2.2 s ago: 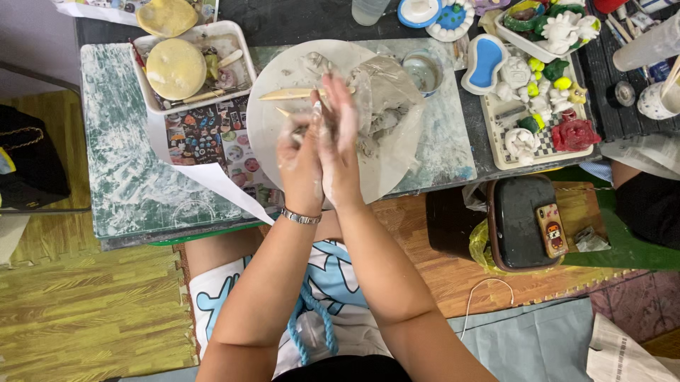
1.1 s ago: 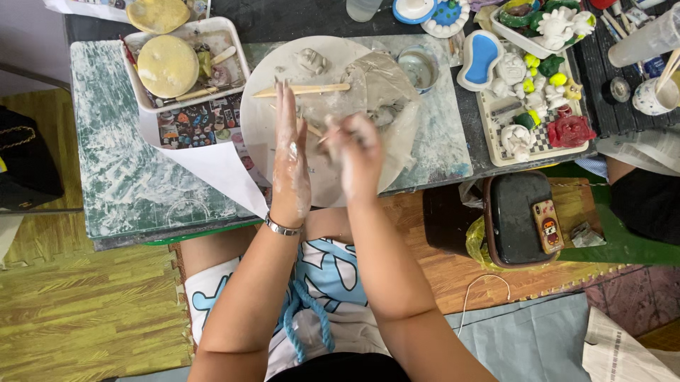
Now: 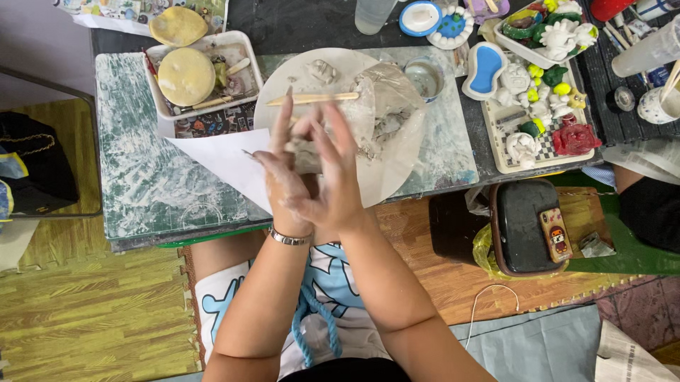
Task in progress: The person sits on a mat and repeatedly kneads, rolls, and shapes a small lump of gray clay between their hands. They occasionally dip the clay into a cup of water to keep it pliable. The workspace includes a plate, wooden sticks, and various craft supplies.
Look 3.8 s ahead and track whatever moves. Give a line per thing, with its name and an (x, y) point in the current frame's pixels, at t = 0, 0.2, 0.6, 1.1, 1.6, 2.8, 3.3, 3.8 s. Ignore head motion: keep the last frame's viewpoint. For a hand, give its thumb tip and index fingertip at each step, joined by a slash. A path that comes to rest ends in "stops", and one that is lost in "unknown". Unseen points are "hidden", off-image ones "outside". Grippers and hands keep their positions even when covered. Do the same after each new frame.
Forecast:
lump of gray clay: (306, 157) (320, 154) (346, 155) (337, 171) (341, 173) (300, 175) (331, 159) (356, 154)
left hand: (256, 157)/(288, 105) (244, 164)/(292, 96) (294, 181)/(290, 105) (304, 130)/(331, 88) (303, 154)/(330, 89) (286, 145)/(287, 170) (293, 173)/(307, 112) (317, 164)/(312, 112)
right hand: (292, 202)/(321, 118) (290, 169)/(323, 114) (357, 126)/(360, 134) (317, 163)/(319, 166) (359, 174)/(362, 118) (373, 164)/(373, 100) (315, 185)/(336, 120) (359, 124)/(356, 122)

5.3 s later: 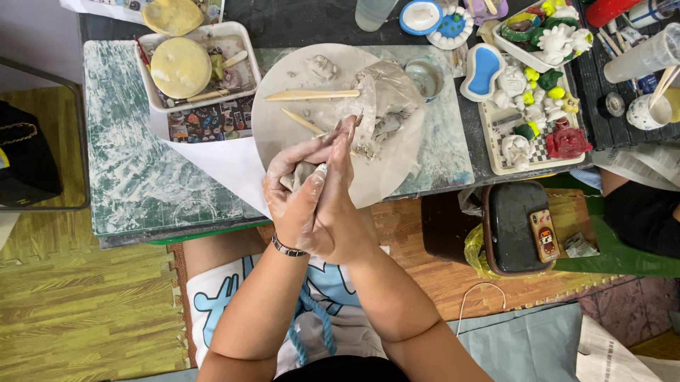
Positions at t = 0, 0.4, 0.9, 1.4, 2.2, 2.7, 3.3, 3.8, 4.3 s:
lump of gray clay: (301, 176) (299, 194) (305, 212) (321, 207) (348, 198) (333, 197) (321, 211) (320, 233) (323, 224)
left hand: (320, 178)/(317, 147) (289, 164)/(292, 155) (308, 189)/(310, 205) (373, 233)/(340, 137) (330, 194)/(341, 137) (308, 172)/(344, 161) (252, 179)/(317, 143) (271, 192)/(328, 160) (306, 183)/(321, 151)
right hand: (301, 235)/(347, 138) (289, 248)/(331, 148) (356, 218)/(354, 137) (339, 187)/(327, 172) (328, 190)/(336, 179) (349, 232)/(361, 161) (303, 212)/(298, 182) (296, 276)/(298, 199) (328, 256)/(323, 163)

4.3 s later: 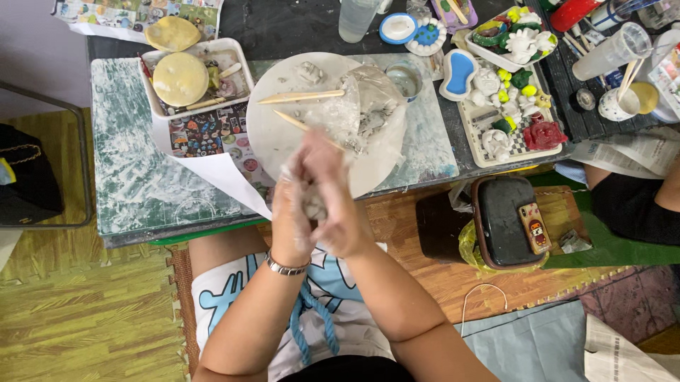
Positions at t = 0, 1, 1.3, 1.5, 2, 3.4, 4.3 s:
lump of gray clay: (313, 206) (315, 171) (323, 170) (321, 172) (302, 205) (307, 216) (332, 175)
left hand: (296, 169)/(309, 143) (265, 179)/(291, 115) (302, 183)/(269, 128) (299, 188)/(260, 133) (308, 204)/(283, 124) (289, 199)/(303, 199) (341, 176)/(298, 130)
right hand: (318, 229)/(310, 148) (290, 185)/(307, 124) (301, 173)/(307, 133) (301, 180)/(310, 134) (314, 237)/(305, 149) (328, 244)/(365, 160) (350, 152)/(337, 169)

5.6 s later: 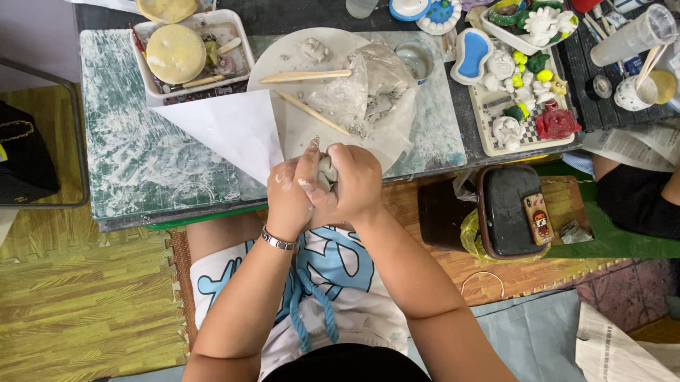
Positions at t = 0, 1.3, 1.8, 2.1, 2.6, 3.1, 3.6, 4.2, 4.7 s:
lump of gray clay: (326, 173) (332, 168) (318, 156) (331, 156) (335, 161) (328, 164) (330, 164) (333, 164) hidden
left hand: (317, 159)/(320, 139) (326, 153)/(319, 157) (284, 138)/(306, 143) (303, 138)/(318, 164) (324, 138)/(323, 165) (321, 132)/(318, 156) (333, 132)/(327, 153) stops
right hand: (301, 181)/(332, 168) (343, 133)/(326, 157) (311, 169)/(320, 139) (320, 151)/(340, 151) (339, 142)/(339, 126) (337, 131)/(333, 151) (344, 139)/(344, 146) (345, 141)/(340, 155) (352, 136)/(333, 158)

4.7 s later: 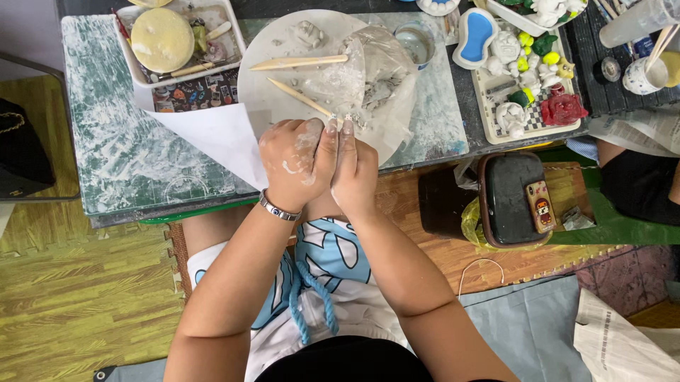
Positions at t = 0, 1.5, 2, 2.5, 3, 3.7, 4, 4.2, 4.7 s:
lump of gray clay: hidden (319, 141) (329, 140) (319, 139) hidden hidden hidden hidden (317, 119)
left hand: (332, 128)/(319, 143) (313, 113)/(303, 129) (338, 144)/(319, 126) (342, 147)/(313, 130) (330, 111)/(304, 127) (330, 70)/(314, 101) (314, 62)/(309, 94) (305, 70)/(302, 101) (304, 90)/(313, 114)
right hand: (350, 128)/(330, 152) (299, 164)/(325, 146) (313, 165)/(309, 137) (307, 145)/(309, 136) (315, 115)/(319, 134) (324, 92)/(332, 95) (325, 89)/(329, 86) (329, 95)/(329, 90) (328, 101)/(330, 96)

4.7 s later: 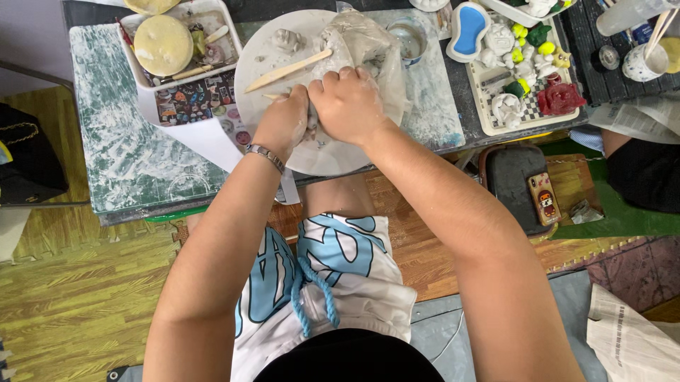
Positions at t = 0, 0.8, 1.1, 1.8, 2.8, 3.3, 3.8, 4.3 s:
lump of gray clay: (311, 119) (312, 110) (310, 128) (333, 103) (348, 122) (347, 124) (344, 123) (315, 135)
left hand: (298, 92)/(308, 115) (301, 102)/(293, 94) (317, 134)/(295, 126) (264, 102)/(282, 129) (291, 120)/(297, 143) (283, 117)/(296, 142) (275, 118)/(298, 139) (278, 109)/(300, 139)
right hand: (321, 100)/(323, 95) (327, 112)/(325, 100) (319, 134)/(311, 121) (308, 117)/(324, 92) (347, 87)/(338, 98) (353, 90)/(332, 87) (314, 102)/(320, 107) (300, 137)/(313, 136)

